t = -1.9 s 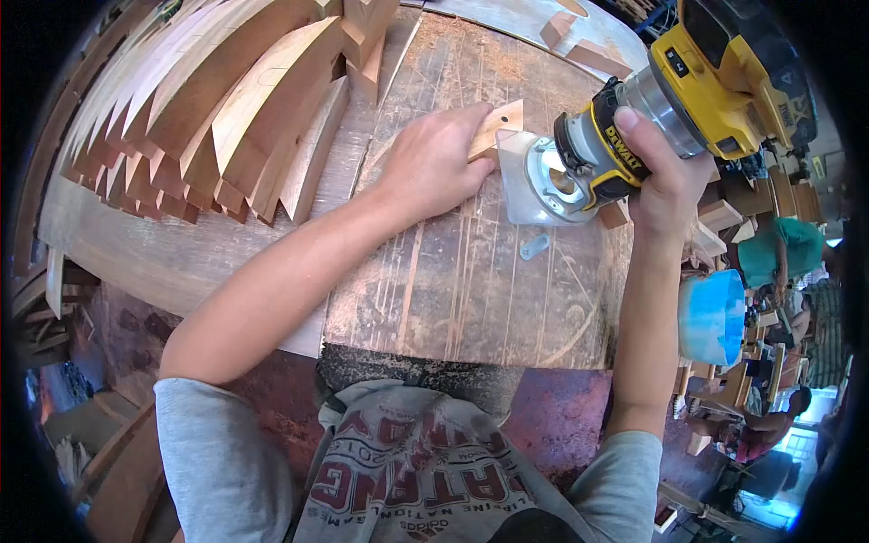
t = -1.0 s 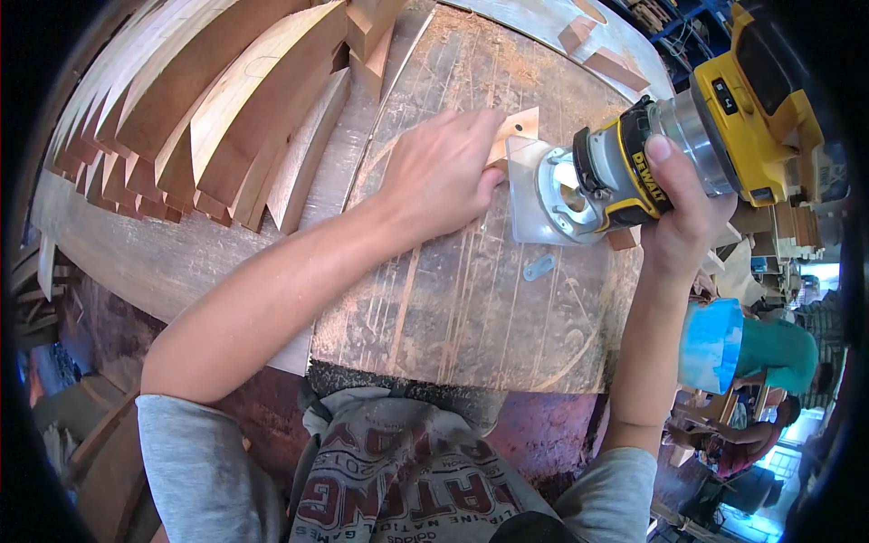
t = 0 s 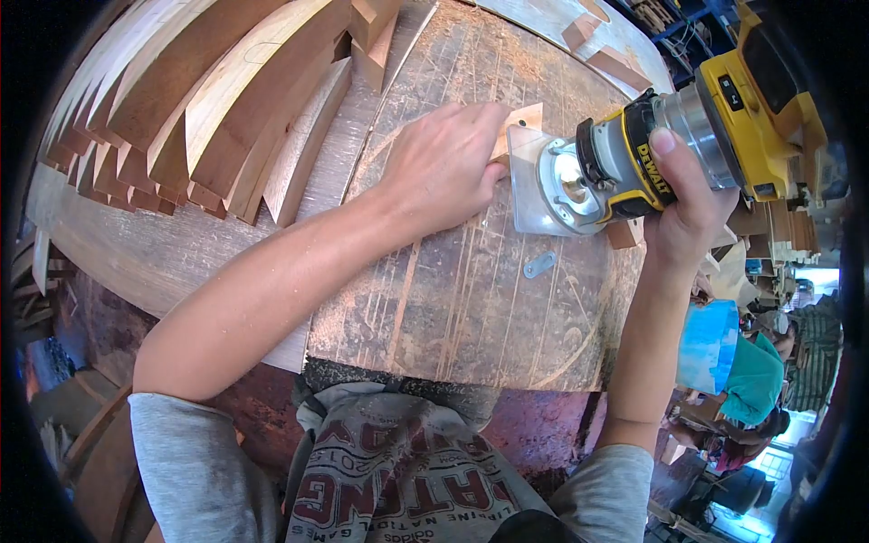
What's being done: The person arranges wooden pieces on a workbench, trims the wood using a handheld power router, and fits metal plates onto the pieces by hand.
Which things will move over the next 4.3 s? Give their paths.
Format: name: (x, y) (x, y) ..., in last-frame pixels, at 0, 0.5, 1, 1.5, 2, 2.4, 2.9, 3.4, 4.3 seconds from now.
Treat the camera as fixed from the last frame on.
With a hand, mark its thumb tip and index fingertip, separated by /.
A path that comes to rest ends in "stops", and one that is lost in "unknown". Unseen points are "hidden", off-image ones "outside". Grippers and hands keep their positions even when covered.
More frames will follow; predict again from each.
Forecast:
yellow DeWalt cordless router: (693, 136) (693, 138) (692, 137) (691, 135) (691, 133) (692, 130) (691, 125) (691, 122) (686, 117)
right hand: (657, 126)/(694, 101) (658, 130)/(695, 104) (657, 126)/(693, 102) (656, 126)/(687, 104) (658, 123)/(692, 100) (657, 118)/(693, 98) (655, 117)/(690, 94) (652, 114)/(685, 90) (653, 109)/(674, 92)

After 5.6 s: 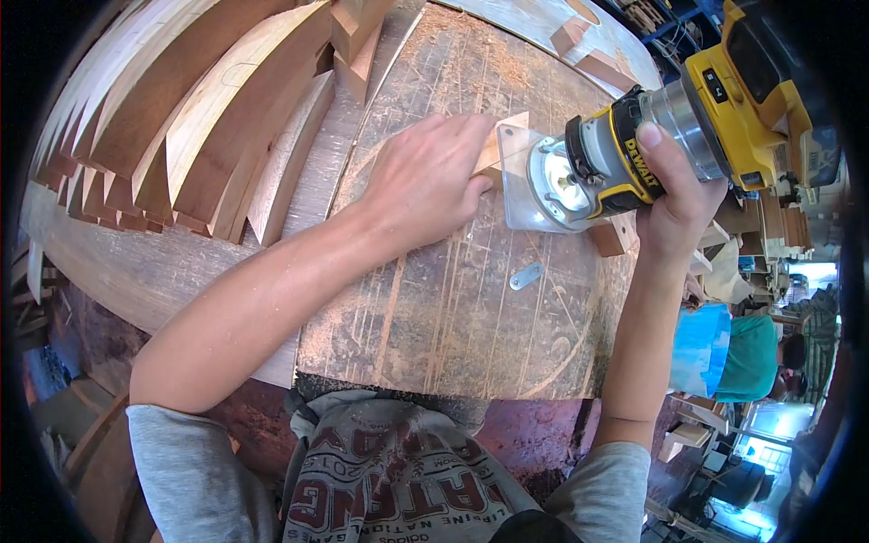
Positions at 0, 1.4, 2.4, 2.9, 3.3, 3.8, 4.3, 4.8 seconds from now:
yellow DeWalt cordless router: (676, 128) (680, 136) (697, 150) (751, 170) (766, 190) (735, 347) (716, 332) (711, 334)
small two-hole metal plate: (525, 276) (525, 276) (525, 276) (525, 276) (525, 276) (525, 276) (533, 261) (575, 228)
pale mitered wooden piece: (494, 176) (495, 177) (491, 177) (532, 191) (572, 206) (628, 231) stops
left hand: (485, 176)/(485, 124) (485, 177)/(486, 124) (479, 177)/(484, 125) (767, 229)/(754, 96) (778, 231)/(743, 47) (549, 267)/(541, 236) (540, 274)/(531, 248) (581, 244)/(585, 218)
right hand: (643, 121)/(671, 101) (645, 130)/(674, 107) (657, 138)/(685, 116) (657, 143)/(687, 109) (674, 159)/(697, 119) (703, 351)/(735, 311) (681, 334)/(717, 302) (704, 406)/(737, 411)

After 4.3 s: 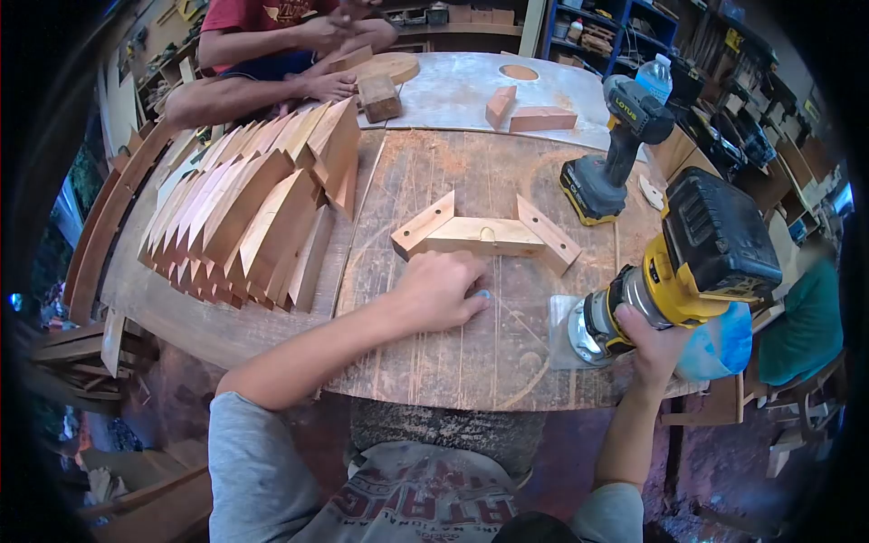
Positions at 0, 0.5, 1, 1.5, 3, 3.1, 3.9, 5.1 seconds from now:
small two-hole metal plate: (482, 295) (494, 257) (491, 323) (497, 335) (490, 354) (488, 356) (480, 356) (503, 355)
pale mitered wooden piece: (485, 236) (485, 236) (485, 236) (461, 314) (459, 344) (460, 344) (466, 345) (468, 345)
left hand: (483, 300)/(473, 284) (492, 265)/(495, 246) (483, 268)/(506, 209) (445, 346)/(457, 305) (439, 369)/(479, 282) (439, 368)/(478, 282) (441, 367)/(482, 284) (475, 375)/(466, 280)
right hand: (621, 306)/(665, 262) (678, 368)/(743, 362) (513, 333)/(507, 318) (513, 343)/(512, 331) (498, 349)/(491, 338) (496, 351)/(491, 341) (487, 348)/(498, 335) (512, 370)/(515, 362)

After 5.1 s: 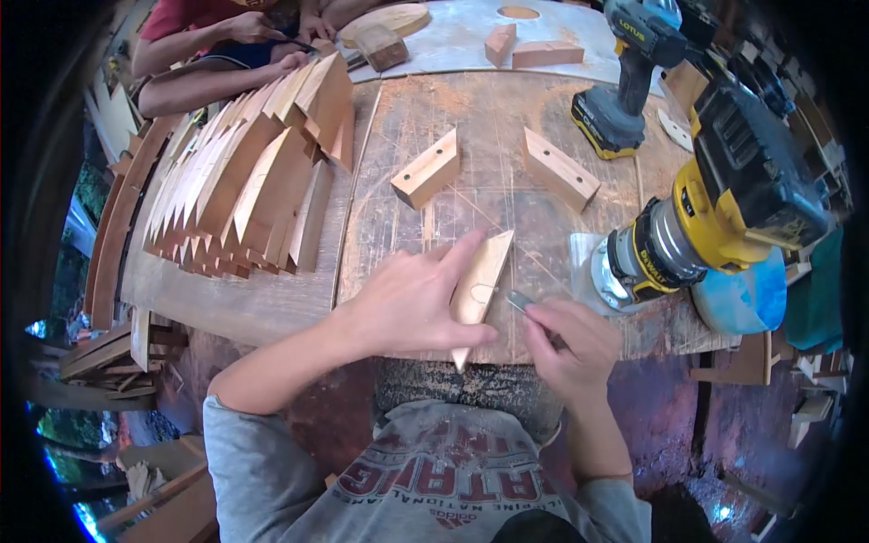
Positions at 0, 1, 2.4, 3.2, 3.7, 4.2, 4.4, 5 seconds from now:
small two-hole metal plate: (520, 301) (493, 309) (497, 307) (494, 311) stops
pale mitered wooden piece: (479, 292) (556, 60) stops
reddish mitered wooden piece: hidden hidden (532, 202) (503, 189) (503, 174) stops
left hand: (488, 325)/(472, 220) outside (530, 207)/(535, 168) (473, 201)/(471, 168) (472, 189)/(471, 150) (472, 194)/(473, 148) (461, 194)/(467, 151) (463, 185)/(465, 142)
right hand: (530, 319)/(532, 309) (505, 319)/(505, 309) (511, 315)/(513, 304) (509, 315)/(510, 302) (508, 318)/(512, 307) (509, 319)/(512, 310) (509, 321)/(511, 310) (507, 317)/(507, 303)

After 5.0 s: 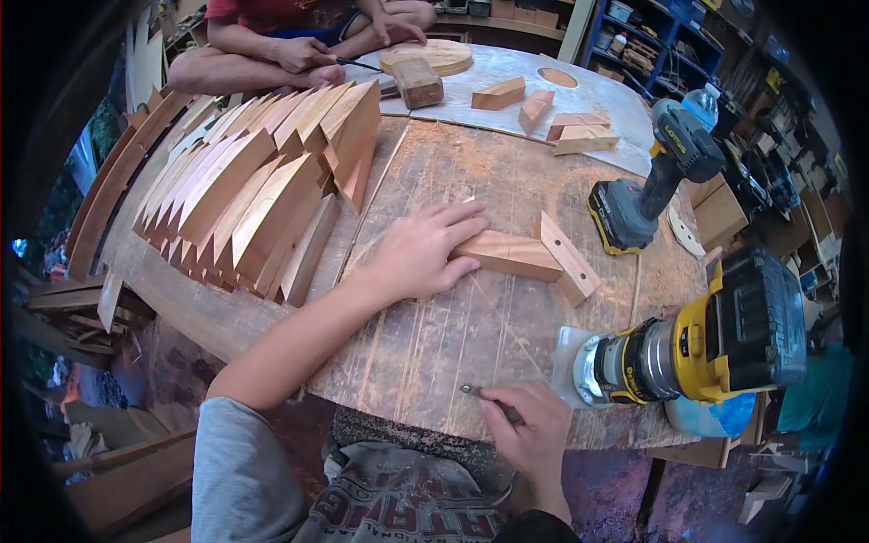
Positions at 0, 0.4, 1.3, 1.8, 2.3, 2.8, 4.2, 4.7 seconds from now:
yellow DeWalt cordless router: (679, 353) (679, 353) (679, 353) (679, 353) (679, 349) (666, 308) (513, 177) (549, 152)
small two-hole metal plate: (471, 390) (473, 389) (416, 329) (420, 339) stops
left hand: (470, 260)/(483, 217) (471, 262)/(485, 205) (458, 257)/(465, 200) (458, 257)/(469, 200) (456, 255)/(465, 201) (458, 260)/(468, 213) (432, 249)/(443, 179) (575, 193)/(487, 48)
right hand: (487, 401)/(490, 390) (488, 402)/(491, 391) (422, 342)/(425, 333) (648, 424)/(715, 407) (636, 358)/(679, 315) (638, 329)/(685, 240) (481, 208)/(516, 150) (516, 197)/(535, 150)

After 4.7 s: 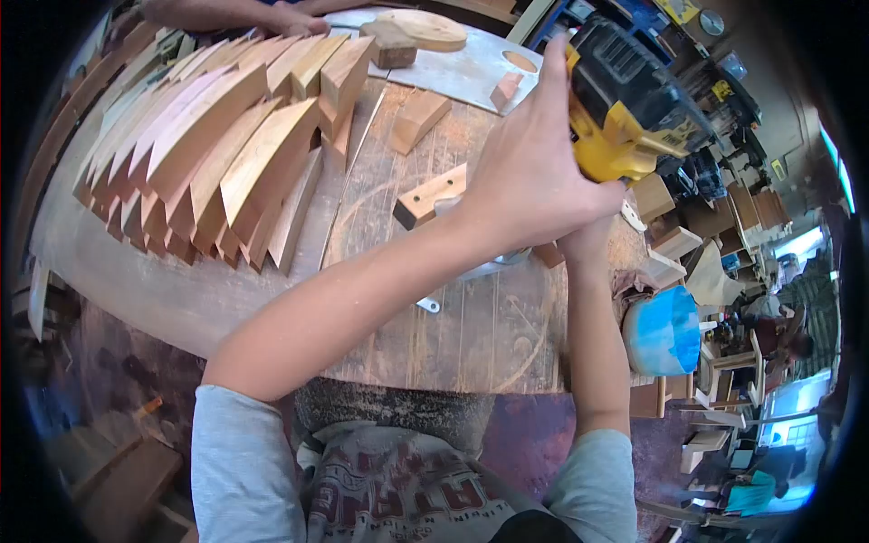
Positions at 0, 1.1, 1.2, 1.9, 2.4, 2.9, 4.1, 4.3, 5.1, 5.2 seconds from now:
yellow DeWalt cordless router: (597, 143) (606, 145) (608, 146) (564, 162) (555, 163) (545, 160) (554, 158) stops
left hand: (633, 180)/(577, 52) (640, 190)/(617, 132) (644, 195)/(621, 135) (451, 271)/(442, 185) (451, 269)/(444, 191) (449, 266)/(440, 193) (453, 268)/(444, 190) stops

